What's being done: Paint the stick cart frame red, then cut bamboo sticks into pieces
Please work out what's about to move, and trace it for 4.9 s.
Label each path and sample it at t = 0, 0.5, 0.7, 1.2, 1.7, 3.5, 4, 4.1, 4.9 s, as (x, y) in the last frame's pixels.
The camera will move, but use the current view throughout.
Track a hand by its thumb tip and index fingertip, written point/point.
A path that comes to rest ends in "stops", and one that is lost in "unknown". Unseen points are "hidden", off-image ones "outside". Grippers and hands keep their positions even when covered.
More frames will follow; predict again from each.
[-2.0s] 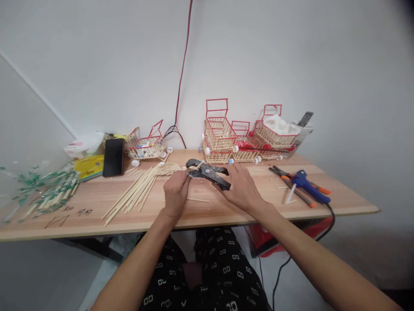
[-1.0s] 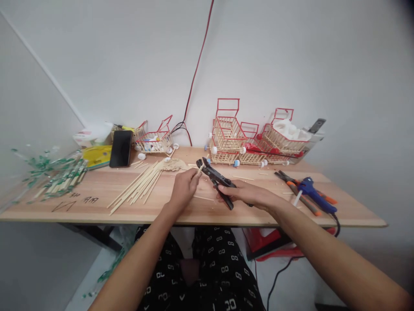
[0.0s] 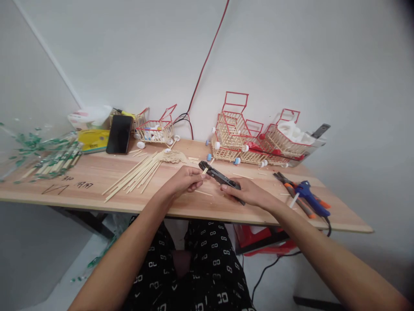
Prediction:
black cutting pliers: (219, 178) (215, 178) (214, 178) (212, 179) (209, 170) (227, 155) (230, 152) (233, 152) (236, 151)
bunch of short bamboo pieces: (204, 173) (201, 174) (200, 175) (199, 175) (196, 168) hidden (223, 172) stops
left hand: (209, 177)/(209, 182) (207, 178)/(199, 185) (207, 179)/(197, 185) (202, 179)/(197, 188) (197, 172)/(194, 181) unknown
right hand: (221, 187)/(229, 195) (215, 185)/(227, 200) (214, 185)/(226, 200) (212, 186)/(226, 199) (208, 180)/(222, 191) (223, 163)/(221, 175) (223, 165)/(218, 167) (223, 165)/(219, 166) (225, 165)/(220, 163)

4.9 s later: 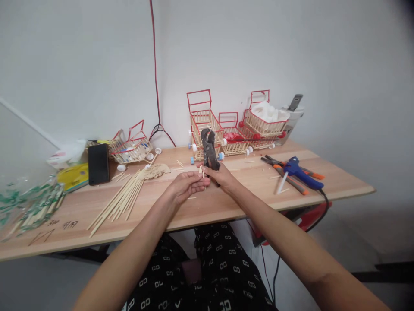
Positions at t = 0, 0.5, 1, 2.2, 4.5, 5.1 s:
left hand: (204, 175)/(204, 177) (203, 175)/(205, 176) (202, 176)/(207, 178) (202, 176)/(204, 177) (117, 176)/(118, 178) (171, 169)/(175, 169)

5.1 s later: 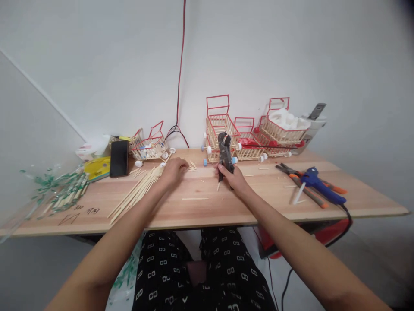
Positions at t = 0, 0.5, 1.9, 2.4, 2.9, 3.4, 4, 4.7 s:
thin bamboo stick: (195, 199) (195, 199) (217, 167) hidden hidden hidden hidden hidden
left hand: (185, 168)/(189, 168) (190, 164)/(192, 167) (219, 177)/(214, 177) (222, 182)/(219, 177) (218, 179)/(219, 182) (219, 182)/(219, 183) (221, 182)/(220, 183) (218, 177)/(216, 181)
right hand: (219, 165)/(215, 168) (218, 165)/(214, 168) (216, 168)/(219, 174) (219, 166)/(222, 172) (218, 167)/(221, 172) stops

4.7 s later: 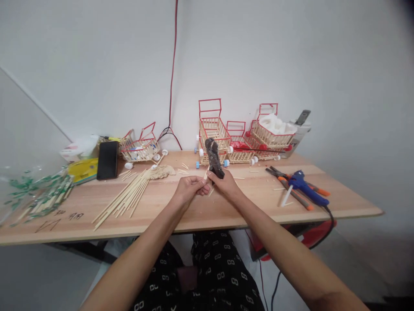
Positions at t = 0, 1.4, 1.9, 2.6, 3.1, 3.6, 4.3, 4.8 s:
black cutting pliers: (214, 159) (200, 185) (198, 185) (195, 185) (193, 185) (193, 184) (207, 160) (213, 157)
bunch of short bamboo pieces: (205, 178) (182, 182) (182, 184) (183, 184) (183, 185) (182, 185) (177, 158) (186, 158)
left hand: (209, 181)/(208, 185) (184, 187)/(184, 195) (181, 189)/(182, 198) (178, 191)/(181, 191) (177, 192)/(181, 191) (178, 190)/(181, 190) (175, 161)/(175, 164) unknown
right hand: (207, 172)/(210, 176) (201, 191)/(208, 203) (199, 193)/(209, 202) (195, 191)/(210, 203) (193, 190)/(209, 201) (193, 191)/(207, 199) (209, 168)/(213, 180) (216, 166)/(214, 178)

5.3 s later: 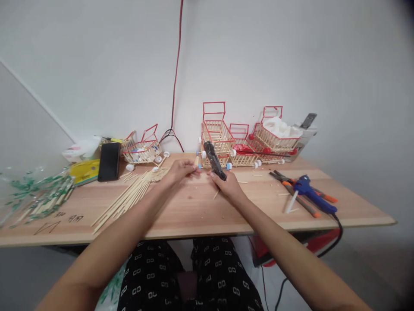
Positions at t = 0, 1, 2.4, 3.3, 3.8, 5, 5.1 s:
bunch of short bamboo pieces: (197, 162) (212, 182) (214, 183) (210, 179) stops
left hand: (198, 166)/(198, 169) (217, 187)/(215, 191) (216, 183)/(216, 189) (215, 184)/(212, 184) (213, 183)/(210, 184) (213, 182)/(213, 187) (213, 181)/(213, 187)

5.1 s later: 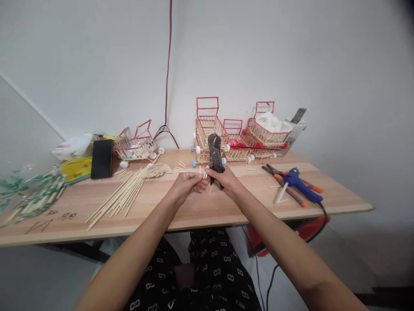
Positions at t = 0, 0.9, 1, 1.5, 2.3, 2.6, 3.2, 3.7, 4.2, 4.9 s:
black cutting pliers: (215, 155) (212, 157) (212, 157) (213, 156) (221, 153) (223, 152) (223, 152) (232, 148) (216, 154) (217, 154)
bunch of short bamboo pieces: (204, 174) (204, 177) (205, 177) (205, 178) (203, 173) (188, 162) (179, 164) stops
short bamboo piece: (211, 189) (211, 189) (211, 189) (211, 189) (211, 189) (211, 189) (211, 189) (209, 182) (207, 174) (208, 174)
left hand: (206, 175)/(207, 182) (209, 179)/(208, 185) (209, 179)/(208, 186) (209, 183)/(208, 187) (206, 180)/(206, 185) (189, 167)/(188, 173) (178, 167)/(182, 169) (206, 188)/(207, 191) (210, 173)/(207, 175) (210, 178)/(209, 179)
right hand: (205, 170)/(210, 172) (203, 171)/(208, 176) (203, 171)/(208, 176) (205, 171)/(207, 174) (210, 164)/(212, 170) (211, 163)/(214, 168) (211, 163)/(214, 168) (219, 158)/(220, 163) (208, 168)/(208, 169) (207, 167)/(210, 172)

